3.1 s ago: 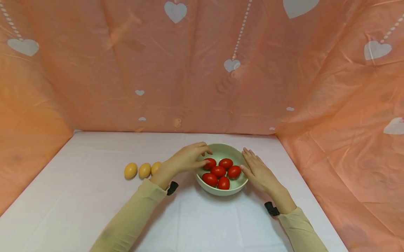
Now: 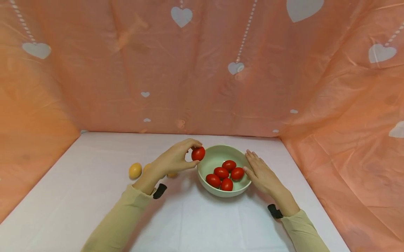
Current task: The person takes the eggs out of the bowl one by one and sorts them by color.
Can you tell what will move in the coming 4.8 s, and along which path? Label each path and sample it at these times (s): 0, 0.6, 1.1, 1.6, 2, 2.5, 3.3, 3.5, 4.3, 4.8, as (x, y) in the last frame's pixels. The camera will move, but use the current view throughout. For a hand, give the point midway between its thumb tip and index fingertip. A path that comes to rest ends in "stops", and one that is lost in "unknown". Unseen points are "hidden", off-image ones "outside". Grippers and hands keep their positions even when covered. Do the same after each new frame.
red egg: (198, 153) (170, 158) (146, 170) (128, 185) (124, 190) (124, 191) (123, 192) (122, 192) (118, 191) (118, 191)
left hand: (197, 155) (169, 160) (144, 172) (127, 186) (124, 193) (125, 195) (125, 195) (124, 196) (130, 187) (157, 172)

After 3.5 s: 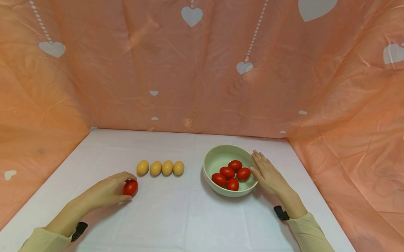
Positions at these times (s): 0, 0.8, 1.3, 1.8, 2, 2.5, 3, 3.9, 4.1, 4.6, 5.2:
red egg: (235, 166) (235, 166) (235, 166) (235, 166) (235, 166) (235, 166) (235, 166) (236, 166) (236, 165) (232, 162) (226, 159)
left hand: (132, 192) (138, 184) (164, 169) (198, 162) (209, 161) (224, 161) (232, 163) (235, 166) (235, 166) (232, 163) (226, 160)

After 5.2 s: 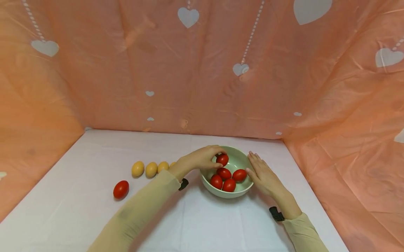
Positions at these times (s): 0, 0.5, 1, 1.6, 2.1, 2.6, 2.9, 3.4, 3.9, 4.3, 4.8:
red egg: (222, 160) (210, 158) (192, 163) (163, 172) (144, 181) (138, 188) stops
left hand: (222, 161) (209, 159) (191, 164) (164, 176) (144, 183) (138, 190) (138, 190) (137, 190) (138, 188) (149, 180) (176, 171)

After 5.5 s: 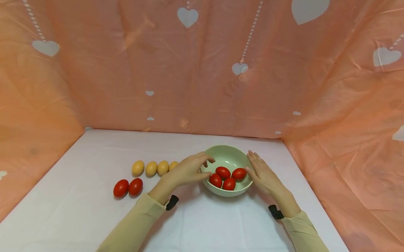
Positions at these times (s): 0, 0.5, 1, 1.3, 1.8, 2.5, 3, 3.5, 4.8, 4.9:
red egg: (215, 181) (215, 181) (216, 181) (217, 180) (217, 179) (216, 169) (194, 164) (168, 170) (150, 186) (149, 186)
left hand: (211, 169) (215, 177) (217, 181) (217, 182) (218, 182) (217, 170) (195, 166) (169, 173) (151, 188) (151, 189)

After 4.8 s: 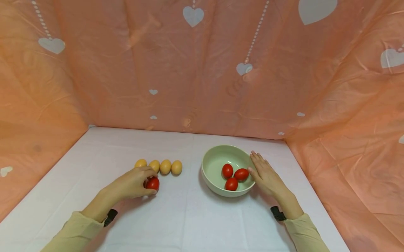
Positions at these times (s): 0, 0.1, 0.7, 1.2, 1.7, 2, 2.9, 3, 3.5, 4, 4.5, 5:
red egg: (227, 171) (227, 171) (227, 171) (227, 171) (227, 171) (227, 171) (227, 171) (227, 171) (229, 170) (228, 169) (224, 165) (214, 161)
left hand: (154, 187) (154, 187) (154, 184) (170, 172) (197, 165) (210, 164) (226, 169) (227, 169) (228, 171) (228, 170) (223, 166) (212, 162)

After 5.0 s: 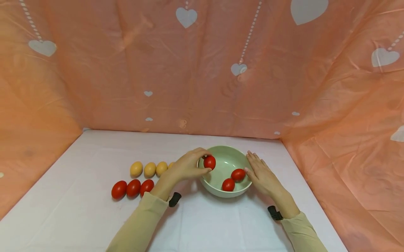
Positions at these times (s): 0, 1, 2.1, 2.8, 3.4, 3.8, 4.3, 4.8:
red egg: (210, 162) (181, 169) (162, 185) stops
left hand: (209, 163) (181, 170) (162, 188) (160, 188) (164, 185) (177, 175) (198, 168) (221, 171)

